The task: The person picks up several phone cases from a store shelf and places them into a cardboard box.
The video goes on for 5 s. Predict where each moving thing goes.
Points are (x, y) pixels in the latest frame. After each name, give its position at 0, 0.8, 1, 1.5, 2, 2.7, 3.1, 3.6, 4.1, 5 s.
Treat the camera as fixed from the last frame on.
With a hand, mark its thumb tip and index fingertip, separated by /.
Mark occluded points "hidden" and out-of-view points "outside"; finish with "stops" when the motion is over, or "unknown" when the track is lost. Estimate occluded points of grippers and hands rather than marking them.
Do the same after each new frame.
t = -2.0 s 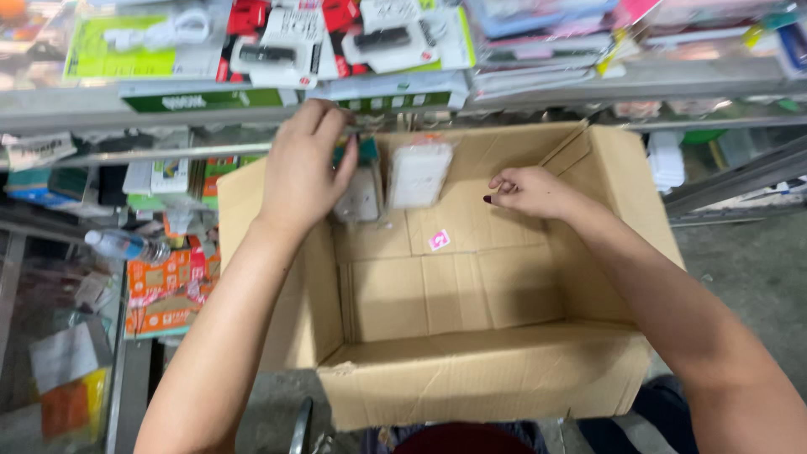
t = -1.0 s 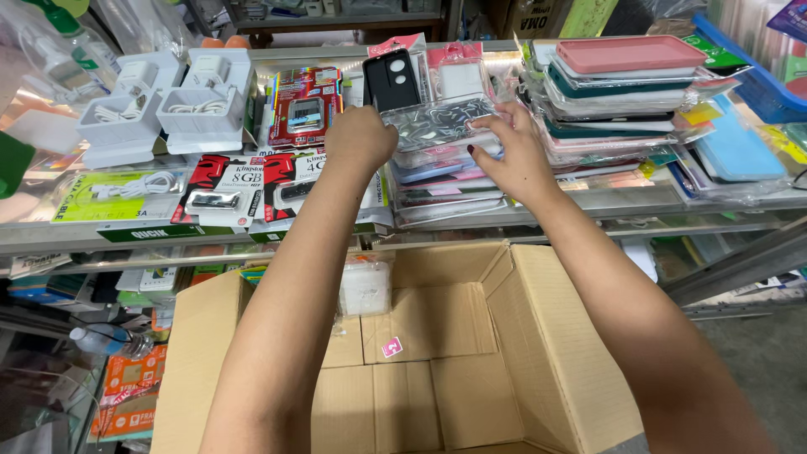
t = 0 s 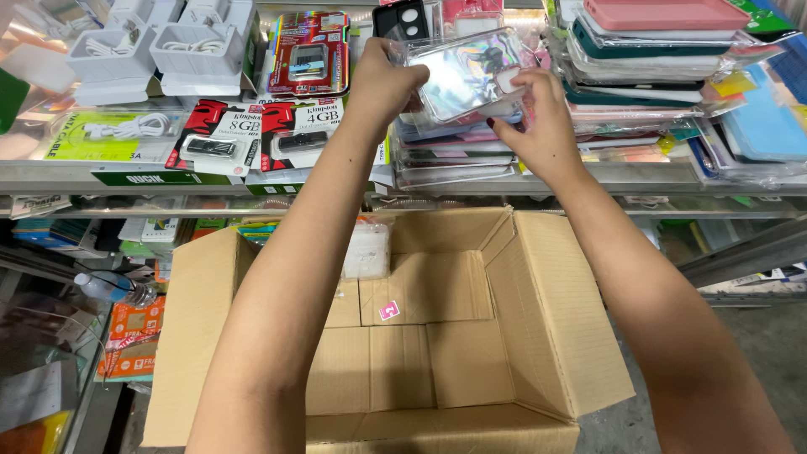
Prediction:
shiny phone case with pink bow pattern: (467, 76) (443, 220) (431, 276) (396, 365) (359, 379) (336, 379) (321, 380) (331, 381) (267, 411) (378, 394)
white foam insert: hidden hidden hidden hidden (403, 354) (447, 327) (370, 356) (392, 373) (401, 356) (386, 349)
clear plastic sleeve with pink tab: (477, 76) (452, 212) (438, 267) (397, 354) (366, 375) (373, 386) (348, 387) (356, 369) (357, 363) (345, 342)
left hand: (425, 74)/(396, 47) (377, 262)/(348, 216) (388, 332)/(364, 280) (369, 383)/(355, 362) (336, 371)/(343, 364) (309, 365)/(325, 357) (305, 367)/(324, 360) (296, 358)/(324, 350) (291, 366)/(320, 352) (366, 378)/(383, 370)
right hand: (496, 122)/(517, 82) (488, 249)/(479, 215) (483, 286)/(467, 264) (439, 353)/(426, 338) (412, 362)/(401, 351) (493, 322)/(494, 303) (397, 342)/(396, 325) (408, 342)/(405, 329) (422, 331)/(421, 320) (411, 340)/(410, 321)

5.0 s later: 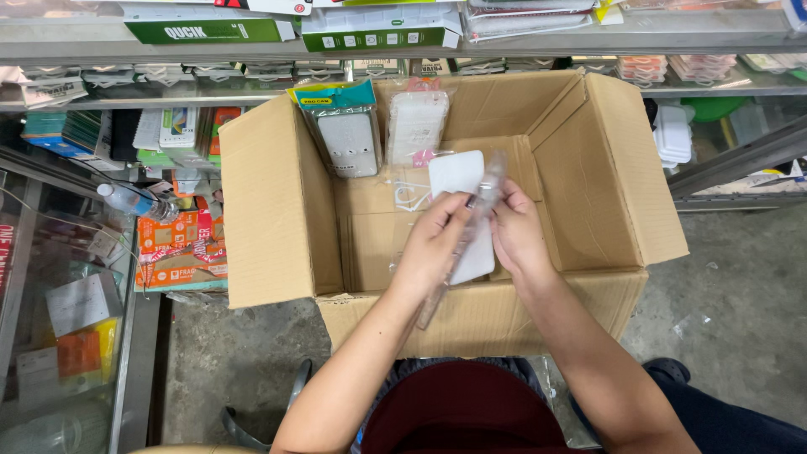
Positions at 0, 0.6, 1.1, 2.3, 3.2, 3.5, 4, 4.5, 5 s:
shiny phone case with pink bow pattern: (464, 237) (450, 211) (440, 215) (446, 204) (441, 196) (495, 177) (503, 183) (506, 180) (525, 217)
white foam insert: (459, 208) (488, 240) (480, 215) (446, 207) (441, 196) (495, 177) (503, 183) (506, 180) (525, 217)
clear plastic sleeve with pink tab: (419, 202) (444, 202) (437, 187) (433, 144) (429, 138) (417, 160) (453, 168) (457, 189) (445, 207)
left hand: (470, 205)/(481, 203) (417, 196)/(421, 187) (409, 199)/(419, 196) (417, 189)/(422, 182) (422, 193)/(418, 177) (415, 201)/(402, 163) (454, 236)/(454, 189) (446, 251)/(453, 223) (439, 217)/(434, 210)
right hand: (486, 197)/(484, 180) (492, 188)/(485, 176) (492, 187)/(488, 176) (474, 187)/(477, 174) (460, 196)/(460, 182) (514, 182)/(508, 170) (524, 186)/(507, 170) (527, 183)/(510, 168) (552, 216)/(540, 203)

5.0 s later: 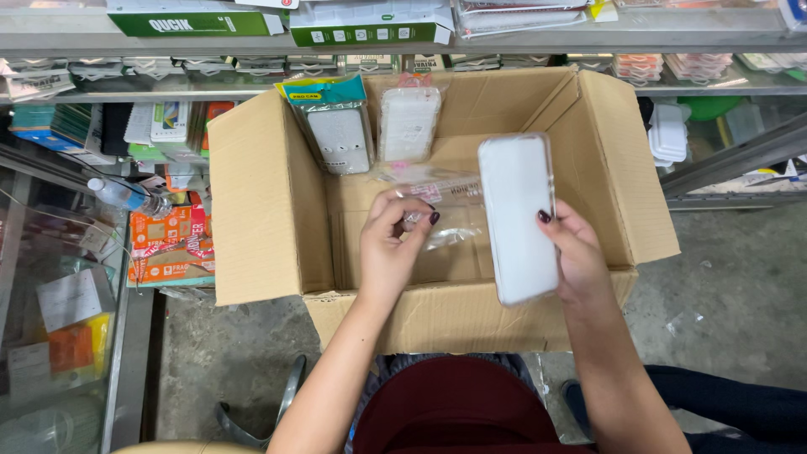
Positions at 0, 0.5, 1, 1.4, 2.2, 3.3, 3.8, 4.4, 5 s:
shiny phone case with pink bow pattern: (520, 218) (500, 275) (499, 279) (501, 279) (498, 261) (489, 251) (488, 252) (486, 253) (485, 263)
white foam insert: (520, 218) (500, 275) (499, 279) (501, 279) (498, 261) (489, 251) (488, 252) (486, 253) (485, 263)
clear plastic sleeve with pink tab: (438, 208) (447, 185) (448, 194) (441, 187) (450, 174) (437, 159) (447, 167) (450, 166) (456, 177)
left hand: (432, 219)/(427, 212) (424, 207)/(423, 198) (430, 210)/(430, 201) (428, 213)/(428, 206) (429, 217)/(427, 205) (425, 198)/(410, 178) (431, 205)/(437, 175) (459, 210)/(449, 164) (452, 215)/(439, 170)
right hand: (546, 217)/(535, 204) (523, 265)/(502, 254) (517, 264)/(499, 254) (517, 264)/(497, 256) (519, 251)/(502, 240) (510, 241)/(495, 231) (508, 245)/(492, 234) (508, 244)/(494, 235) (500, 245)/(502, 195)

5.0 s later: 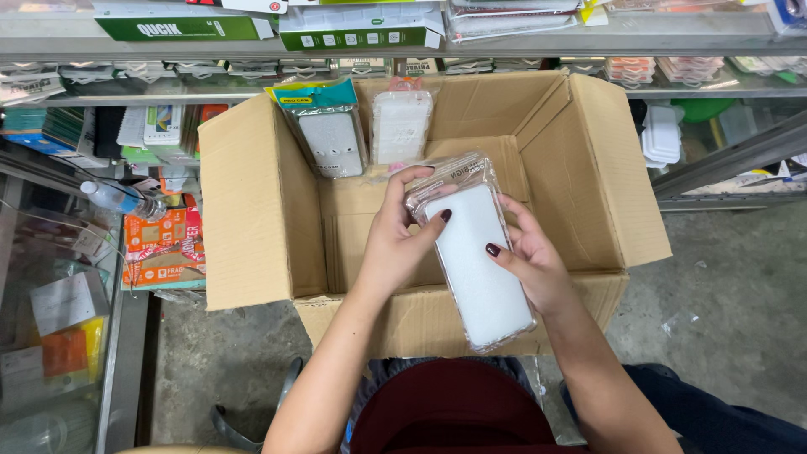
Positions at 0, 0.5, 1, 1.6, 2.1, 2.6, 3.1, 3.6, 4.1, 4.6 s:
shiny phone case with pink bow pattern: (478, 266) (484, 263) (486, 271) (490, 262) (477, 262) (476, 271) (478, 263) (480, 258) (468, 261) (440, 241)
white foam insert: (478, 266) (484, 263) (486, 271) (490, 262) (477, 262) (476, 271) (478, 263) (480, 258) (468, 261) (440, 241)
clear plastic sleeve with pink tab: (448, 180) (454, 178) (449, 169) (451, 186) (439, 179) (422, 154) (439, 173) (432, 148) (421, 151) (398, 159)
left hand: (445, 219)/(431, 173) (414, 219)/(418, 197) (415, 211)/(413, 201) (432, 221)/(429, 213) (421, 204)/(416, 184) (430, 201)/(431, 155) (437, 207)/(437, 168) (440, 212)/(456, 199) (435, 201)/(437, 160) (395, 187)/(391, 135)
right hand: (492, 248)/(494, 198) (497, 249)/(503, 200) (498, 255)/(499, 206) (501, 247)/(500, 213) (490, 251)/(494, 215) (486, 258)/(490, 209) (486, 251)/(505, 194) (491, 241)/(514, 196) (476, 247)/(502, 198) (474, 331)/(497, 233)

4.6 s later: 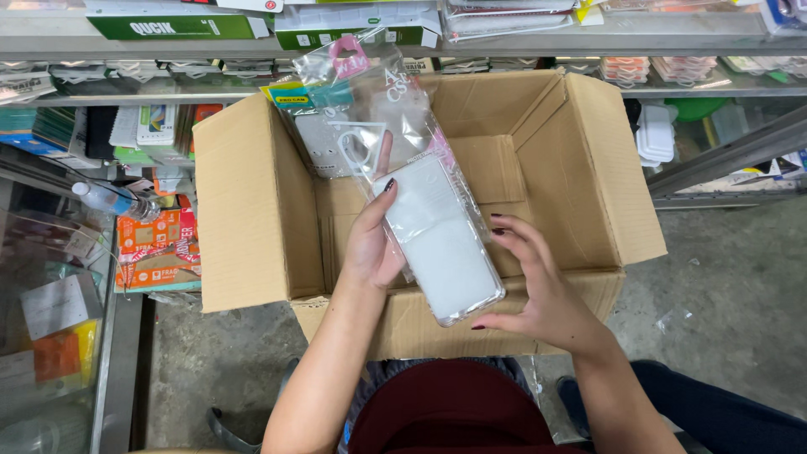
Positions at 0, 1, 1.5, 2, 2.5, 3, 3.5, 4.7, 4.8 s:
shiny phone case with pink bow pattern: (440, 240) (444, 220) (448, 201) (446, 191) (450, 179) (437, 172) (453, 183) (434, 177) (432, 178)
white foam insert: (440, 240) (444, 220) (448, 201) (446, 191) (450, 179) (437, 172) (453, 183) (434, 177) (432, 178)
clear plastic sleeve with pink tab: (397, 158) (426, 160) (435, 167) (439, 168) (447, 174) (434, 170) (453, 176) (431, 172) (431, 173)
left hand: (394, 186)/(390, 134) (418, 202)/(453, 193) (441, 225)/(452, 193) (436, 215)/(450, 191) (453, 240)/(467, 216) (438, 230)/(449, 204) (452, 242)/(437, 187) (440, 242)/(419, 186) (443, 240)/(422, 184)
right hand: (474, 330)/(497, 232) (458, 304)/(486, 248) (461, 284)/(493, 245) (469, 272)/(490, 238) (482, 260)/(498, 234) (465, 300)/(480, 246) (481, 266)/(481, 260) (496, 263)/(506, 244) (484, 267)/(494, 242)

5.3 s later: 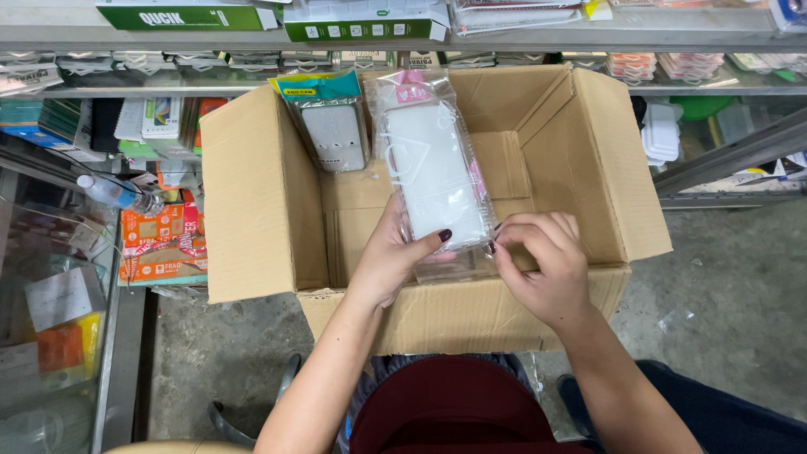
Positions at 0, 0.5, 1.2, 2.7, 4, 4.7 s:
shiny phone case with pink bow pattern: (435, 175) (441, 171) (462, 187) (469, 190) (407, 140) (400, 135)
white foam insert: (435, 175) (441, 171) (462, 187) (469, 190) (407, 140) (400, 135)
clear plastic sleeve with pink tab: (432, 172) (438, 160) (462, 170) (468, 170) (409, 129) (402, 125)
left hand: (442, 236)/(423, 184) (450, 236)/(428, 173) (451, 239)/(448, 196) (446, 256)/(450, 222) (375, 103)/(375, 96) (374, 86)/(376, 86)
right hand: (498, 246)/(503, 242) (471, 281)/(482, 254) (479, 250)/(479, 241) (498, 226)/(499, 197) (429, 145)/(432, 136) (421, 142)/(425, 127)

